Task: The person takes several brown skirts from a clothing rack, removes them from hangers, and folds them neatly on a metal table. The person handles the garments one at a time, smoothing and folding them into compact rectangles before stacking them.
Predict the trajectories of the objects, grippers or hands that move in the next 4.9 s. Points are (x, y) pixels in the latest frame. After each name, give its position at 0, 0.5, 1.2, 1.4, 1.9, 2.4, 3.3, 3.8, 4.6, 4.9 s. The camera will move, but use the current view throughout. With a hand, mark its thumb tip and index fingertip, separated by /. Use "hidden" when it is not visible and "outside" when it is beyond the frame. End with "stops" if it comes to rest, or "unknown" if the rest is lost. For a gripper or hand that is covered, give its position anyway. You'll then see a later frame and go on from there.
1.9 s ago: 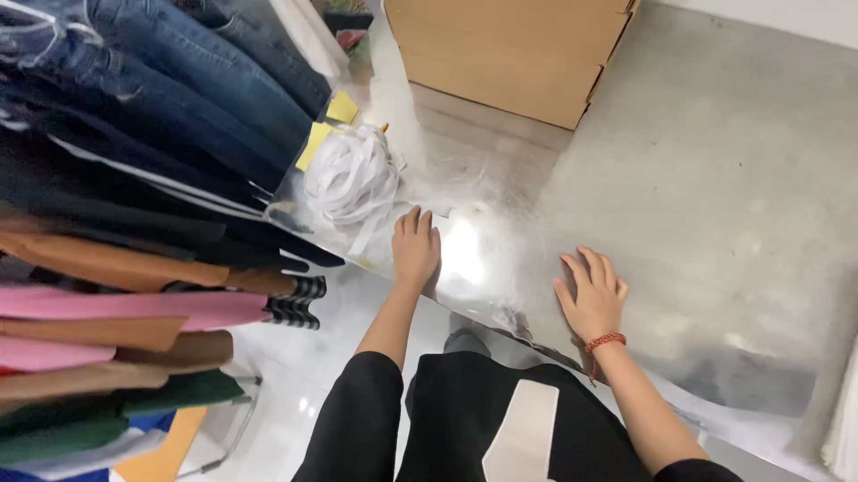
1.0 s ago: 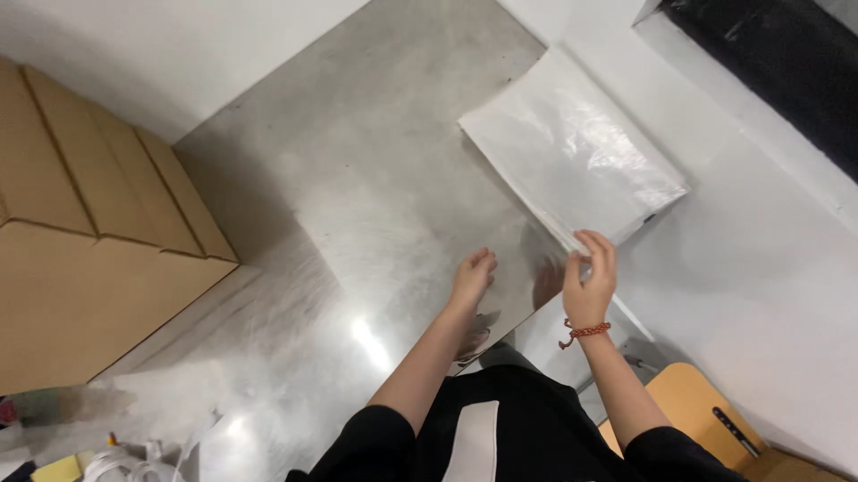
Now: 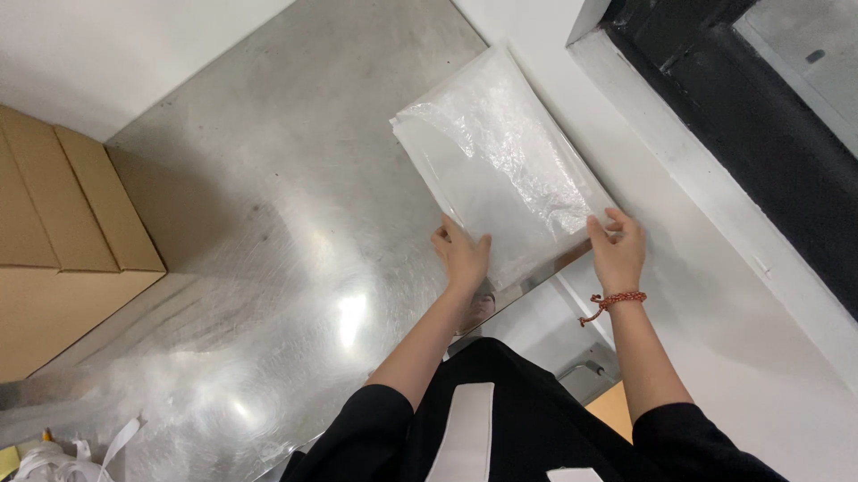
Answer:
stack of clear plastic bags: (503, 167) (511, 171) (481, 180) (417, 201) (265, 216) (200, 170) stops
left hand: (487, 237)/(441, 218) (476, 230)/(452, 227) (446, 250)/(423, 236) (381, 276)/(365, 263) (235, 292)/(219, 283) (116, 252)/(154, 249) (174, 296)/(189, 283) (244, 343)/(243, 332) (321, 450)/(301, 469) outside
right hand: (590, 219)/(608, 214) (604, 224)/(612, 228) (550, 228)/(567, 219) (476, 249)/(492, 234) (300, 245)/(320, 222) (221, 209)/(243, 183) (264, 265)/(262, 248) (330, 322)/(310, 302) (328, 407)/(310, 395) outside

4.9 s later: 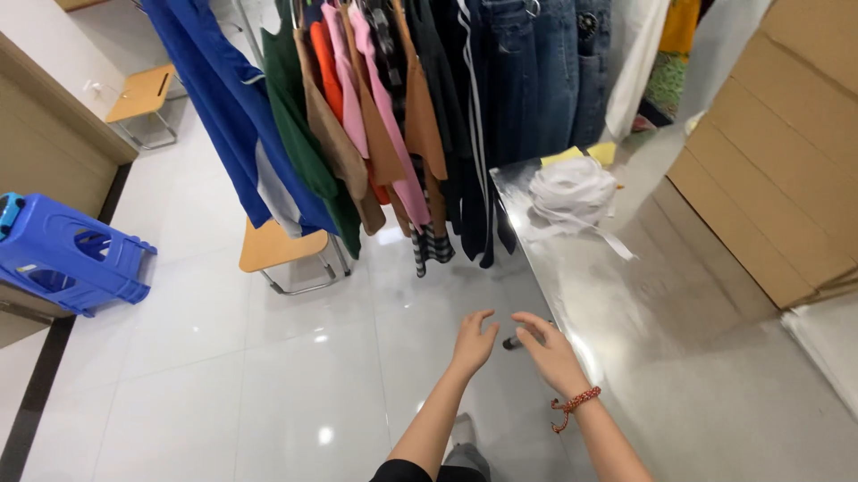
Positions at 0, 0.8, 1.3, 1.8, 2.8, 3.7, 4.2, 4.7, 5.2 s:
brown short-sleeved top: (422, 107) (422, 107) (422, 107) (411, 113) (410, 147) (412, 151) (435, 203) (457, 227) (438, 240)
left hand: (496, 323)/(494, 312) (406, 114)/(410, 94) (408, 2)/outside (409, 22)/(394, 29) (397, 66)/(393, 76) (374, 76)/(368, 74) (374, 234)/(380, 201) (384, 222)/(369, 230) (332, 189)/(330, 193)
right hand: (520, 329)/(510, 319) (451, 68)/(440, 69) outside outside outside (391, 90)/(391, 90) (425, 119)/(418, 127) (467, 136)/(458, 137) (476, 194)/(472, 194)

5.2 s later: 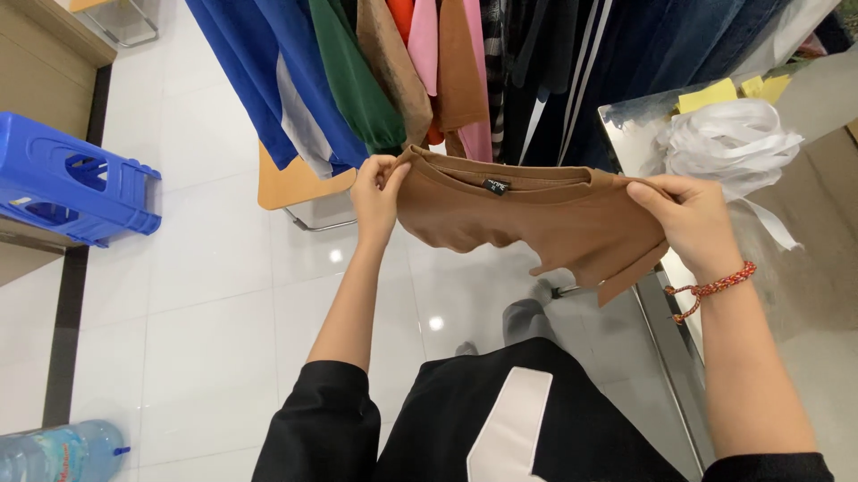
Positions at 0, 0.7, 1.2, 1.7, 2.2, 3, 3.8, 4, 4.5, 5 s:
brown short-sleeved top: (530, 221) (592, 323) (675, 468) outside outside outside outside outside outside outside
left hand: (406, 166)/(403, 171) (589, 273)/(584, 261) outside/(784, 456) outside outside outside outside outside outside outside
right hand: (634, 190)/(624, 187) (664, 304)/(655, 306) (739, 463)/(726, 458) outside outside outside outside outside outside unknown

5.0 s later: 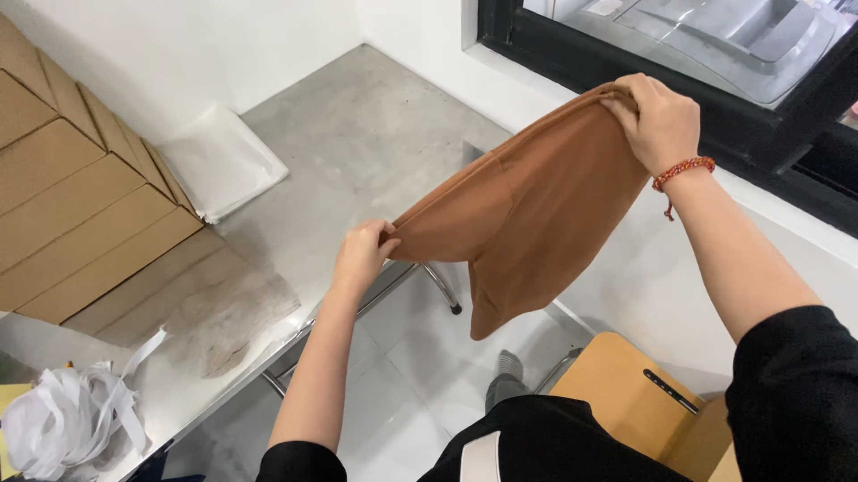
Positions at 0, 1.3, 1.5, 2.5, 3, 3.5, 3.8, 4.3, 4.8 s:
brown short-sleeved top: (543, 214) (482, 71) outside (316, 115) (334, 187) (346, 189) (341, 188) (333, 176) (341, 196)
left hand: (393, 243)/(392, 243) (278, 57)/(287, 64) outside (201, 139)/(210, 136) (216, 239)/(223, 241) (238, 241)/(234, 252) (234, 235)/(237, 240) (330, 230)/(336, 223) (274, 275)/(289, 250)
right hand: (608, 94)/(612, 90) outside unknown

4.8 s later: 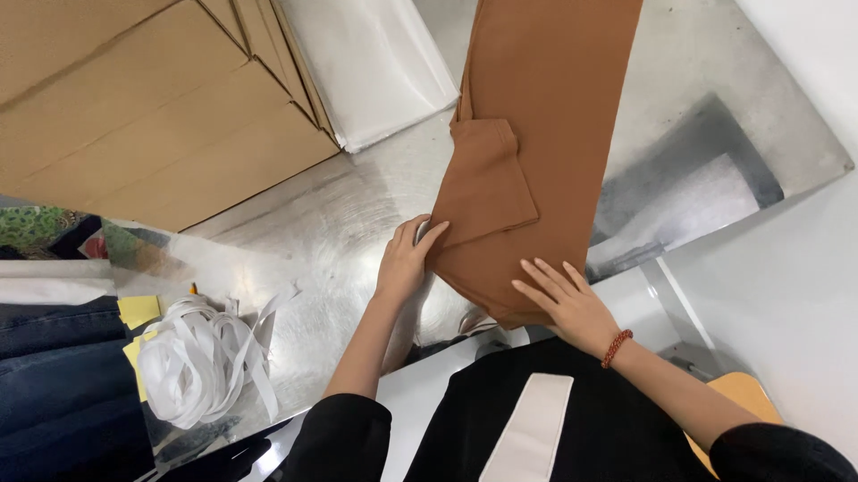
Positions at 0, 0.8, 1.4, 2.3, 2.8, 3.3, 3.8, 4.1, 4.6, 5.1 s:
brown short-sleeved top: (534, 167) (550, 159) (555, 146) (556, 135) (560, 130) (564, 124) (559, 108) (560, 97) stops
left hand: (419, 251)/(445, 226) (477, 276)/(474, 269) (488, 280)/(494, 258) (498, 228)/(493, 224) (500, 225)/(490, 204) (497, 211)/(494, 196) (513, 208)/(494, 193) (498, 180)/(482, 189) (507, 176)/(497, 181) (507, 168)/(497, 180)
right hand: (546, 322)/(513, 283) (605, 264)/(610, 261) (590, 283)/(591, 259) (570, 270)/(573, 234) (602, 233)/(613, 222) (579, 245)/(585, 217) (587, 196)/(595, 185) (587, 194)/(595, 169) (575, 209)/(589, 168) (592, 218)/(610, 186)

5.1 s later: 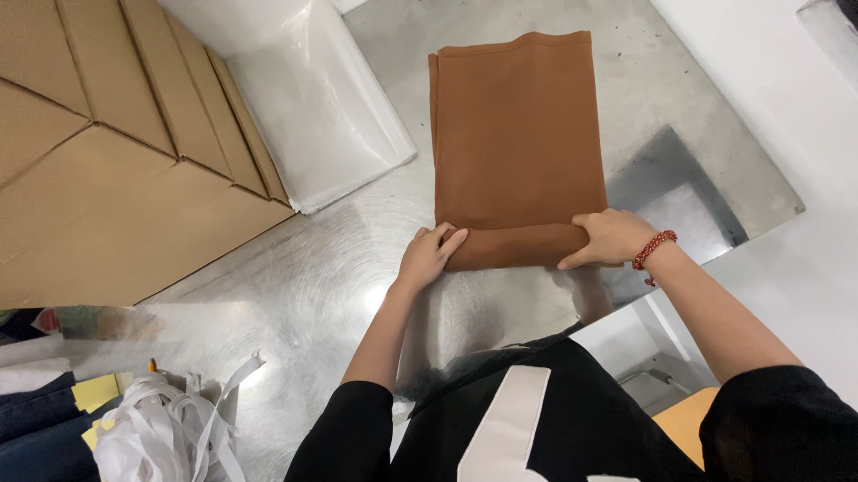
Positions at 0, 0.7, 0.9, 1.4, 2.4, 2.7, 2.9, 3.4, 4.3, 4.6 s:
brown short-sleeved top: (516, 158) (521, 160) (521, 158) (520, 142) (534, 189) (533, 186) (531, 189) (531, 185) (525, 172) (526, 174)
left hand: (468, 231)/(460, 238) (479, 272)/(473, 231) (469, 263)/(465, 223) (472, 192)/(442, 205) (467, 208)/(466, 211) (454, 184)/(446, 181) (454, 186)/(448, 184) (459, 158)/(447, 146) (437, 209)/(427, 183) (479, 229)/(469, 193)
right hand: (558, 275)/(574, 236) (555, 272)/(561, 228) (560, 259)/(568, 223) (529, 229)/(538, 189) (528, 268)/(537, 232) (526, 268)/(535, 231) (525, 268)/(534, 231) (524, 267)/(533, 231) (530, 206)/(536, 183) (535, 243)/(536, 202)

